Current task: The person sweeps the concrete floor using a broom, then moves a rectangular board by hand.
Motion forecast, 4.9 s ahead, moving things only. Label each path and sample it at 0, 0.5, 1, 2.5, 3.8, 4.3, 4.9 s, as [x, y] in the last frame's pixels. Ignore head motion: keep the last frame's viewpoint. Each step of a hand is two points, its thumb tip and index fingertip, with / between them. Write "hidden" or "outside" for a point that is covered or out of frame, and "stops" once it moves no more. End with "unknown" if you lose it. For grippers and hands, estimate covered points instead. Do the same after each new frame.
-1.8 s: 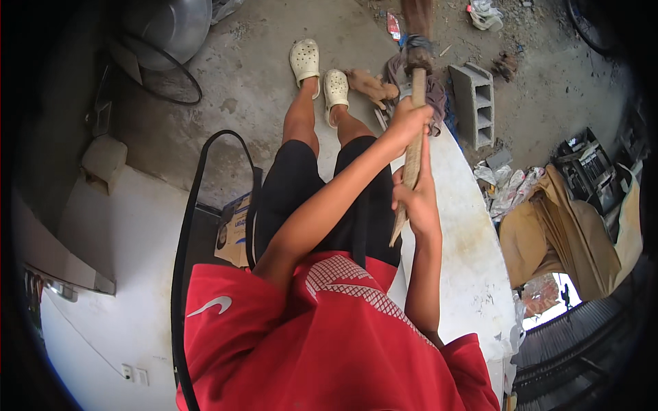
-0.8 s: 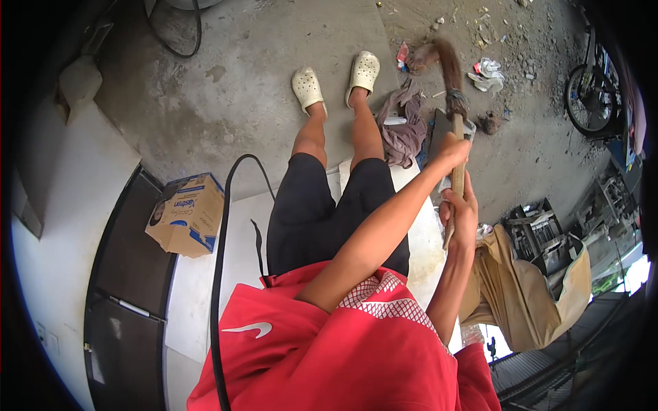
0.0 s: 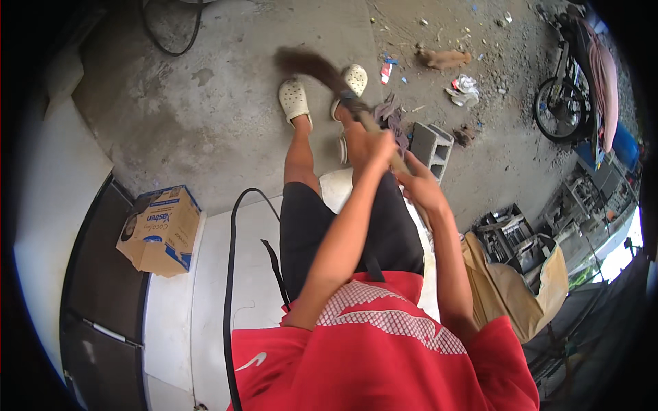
stick broom with wooden handle: [361, 112] [295, 135] [250, 129] [154, 204] [168, 188] [205, 197] [301, 198]
left hand: [384, 132]/[384, 136] [337, 155]/[334, 161] [288, 130]/[287, 133] [137, 182]/[138, 181] [153, 163]/[155, 163] [178, 181]/[179, 176] [281, 176]/[282, 171]
right hand: [388, 175]/[396, 151] [345, 216]/[342, 176] [286, 162]/[287, 143] [106, 217]/[118, 205] [145, 179]/[145, 182] [148, 200]/[164, 196] [255, 197]/[265, 192]

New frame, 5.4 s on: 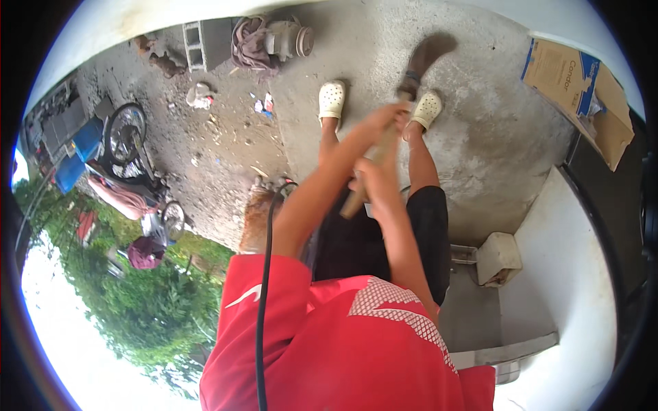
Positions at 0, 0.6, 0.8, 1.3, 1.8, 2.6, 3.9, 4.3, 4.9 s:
stick broom with wooden handle: [407, 91] [310, 77] [357, 90] [332, 94] [306, 154] [245, 167] [437, 179] [447, 162] [509, 103]
left hand: [407, 104]/[402, 110] [338, 86]/[332, 93] [357, 100]/[351, 106] [350, 116]/[345, 123] [323, 159]/[320, 166] [262, 173]/[261, 183] [424, 212]/[420, 213] [425, 168]/[419, 173] [484, 96]/[474, 103]
right hand: [358, 163]/[385, 132] [283, 180]/[313, 128] [272, 164]/[325, 131] [321, 217]/[343, 171] [328, 229]/[329, 193] [257, 234]/[268, 204] [390, 249]/[402, 231] [420, 208]/[418, 197] [491, 141]/[483, 132]

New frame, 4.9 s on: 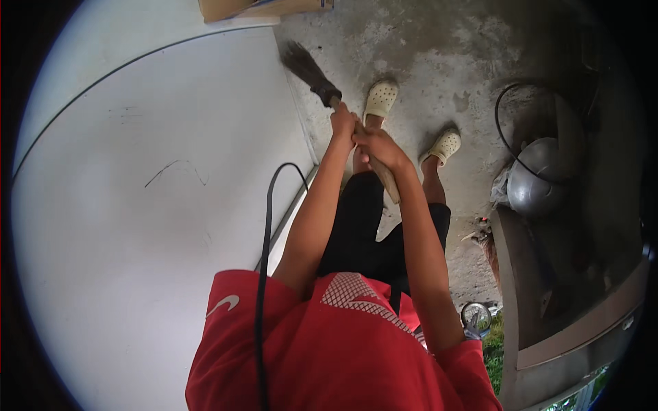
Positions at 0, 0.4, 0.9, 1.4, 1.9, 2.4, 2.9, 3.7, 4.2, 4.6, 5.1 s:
stick broom with wooden handle: [331, 98] [445, 213] [414, 120] [425, 254] [447, 209] [445, 247] [415, 261] [438, 251] [417, 285] [438, 255] [407, 277]
left hand: [347, 103]/[356, 114] [438, 225]/[432, 231] [404, 118]/[397, 132] [409, 254]/[400, 255] [433, 198]/[426, 203] [425, 242]/[419, 240] [397, 258]/[391, 260] [420, 247]/[415, 250] [397, 288]/[396, 285] [419, 251]/[416, 252] [388, 280]/[387, 277]
right hand: [360, 139]/[358, 142] [406, 257]/[412, 248] [406, 185]/[405, 171] [392, 279]/[399, 270] [416, 247]/[419, 235] [404, 280]/[414, 267] [386, 291]/[385, 284] [411, 284]/[408, 272] [402, 301]/[398, 291] [414, 280]/[414, 274] [388, 290]/[387, 282]

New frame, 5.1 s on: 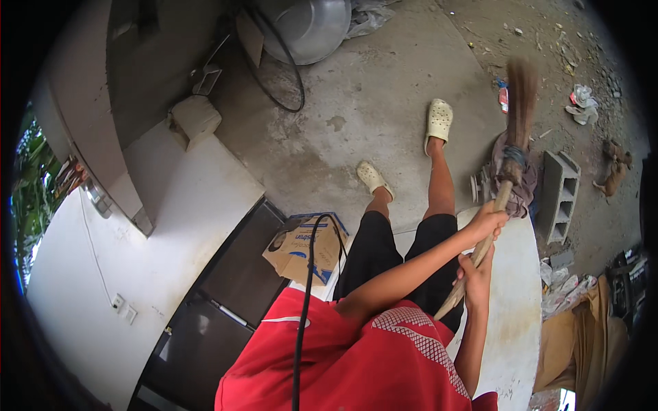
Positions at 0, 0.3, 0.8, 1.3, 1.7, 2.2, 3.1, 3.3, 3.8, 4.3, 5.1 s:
stick broom with wooden handle: [511, 172] [395, 166] [491, 152] [468, 150] [421, 143] [483, 156] [492, 159] [421, 172] [328, 197] [506, 170] [292, 204]
left hand: [506, 216]/[502, 216] [429, 181]/[428, 184] [496, 186]/[492, 192] [465, 172]/[468, 183] [435, 160]/[437, 170] [486, 179]/[482, 190] [502, 183]/[498, 194] [439, 196]/[434, 208] [349, 189]/[347, 196] [518, 198]/[514, 205] [312, 198]/[313, 201]
right hand: [470, 251]/[488, 232] [438, 229]/[435, 206] [470, 222]/[481, 206] [442, 242]/[463, 212] [434, 231]/[437, 201] [451, 232]/[468, 210] [463, 228]/[480, 206] [402, 248]/[422, 223] [348, 228]/[348, 211] [461, 231]/[473, 216] [310, 221]/[314, 213]

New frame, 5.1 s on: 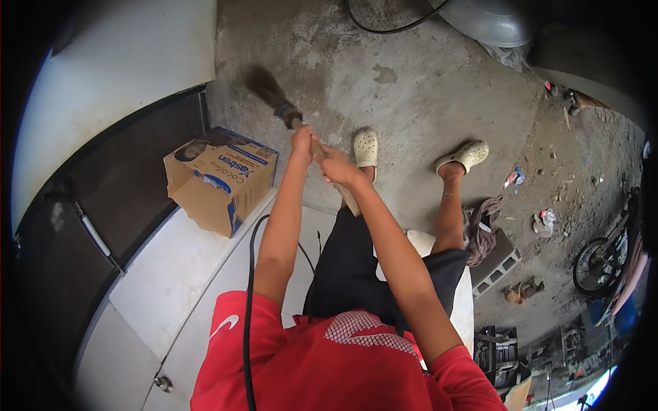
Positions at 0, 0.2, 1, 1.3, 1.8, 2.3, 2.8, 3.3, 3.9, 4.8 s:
stick broom with wooden handle: [292, 117] [385, 122] [202, 110] [260, 81] [198, 95] [293, 157] [274, 127] [322, 147] [314, 117] [358, 135]
left hand: [316, 127]/[316, 133] [398, 147]/[396, 153] [227, 112]/[227, 116] [283, 94]/[286, 94] [220, 103]/[222, 109] [301, 191]/[303, 192] [296, 145]/[295, 150] [335, 188]/[334, 188] [324, 140]/[324, 142] [340, 173]/[343, 169]
right hand: [318, 159]/[318, 149] [388, 182]/[400, 173] [208, 133]/[218, 118] [252, 118]/[267, 102] [195, 136]/[210, 122] [245, 225]/[273, 213] [272, 172]/[285, 162] [293, 235]/[317, 210] [291, 173]/[308, 165] [293, 186]/[322, 181]

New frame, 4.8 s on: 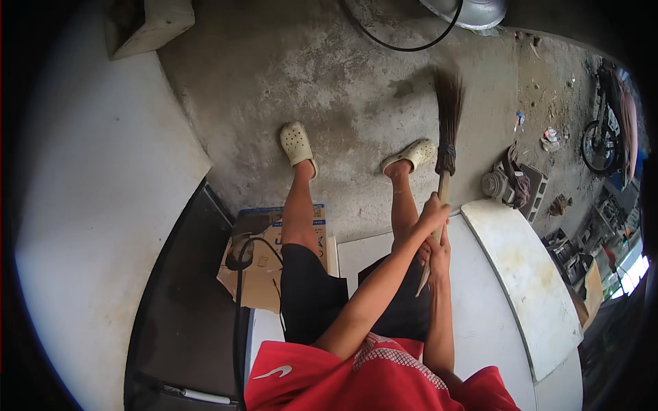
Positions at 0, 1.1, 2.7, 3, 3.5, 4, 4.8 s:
stick broom with wooden handle: [445, 166] [500, 196] [427, 200] [443, 195] [451, 195] [439, 200] [387, 172]
black looped hose: [432, 43] [432, 43] [432, 37] [437, 21] [465, 27] hidden hidden
left hand: [443, 205]/[437, 198] [502, 239]/[498, 234] [413, 54]/[402, 43] [421, 29]/[410, 26] [508, 13]/outside [396, 159]/[383, 157] [380, 165]/[373, 175]
right hand: [426, 240]/[438, 220] [504, 270]/[503, 248] [453, 293]/[439, 271] [474, 281]/[460, 256] [474, 282]/[463, 254] [439, 278]/[437, 255] [386, 253]/[400, 213]

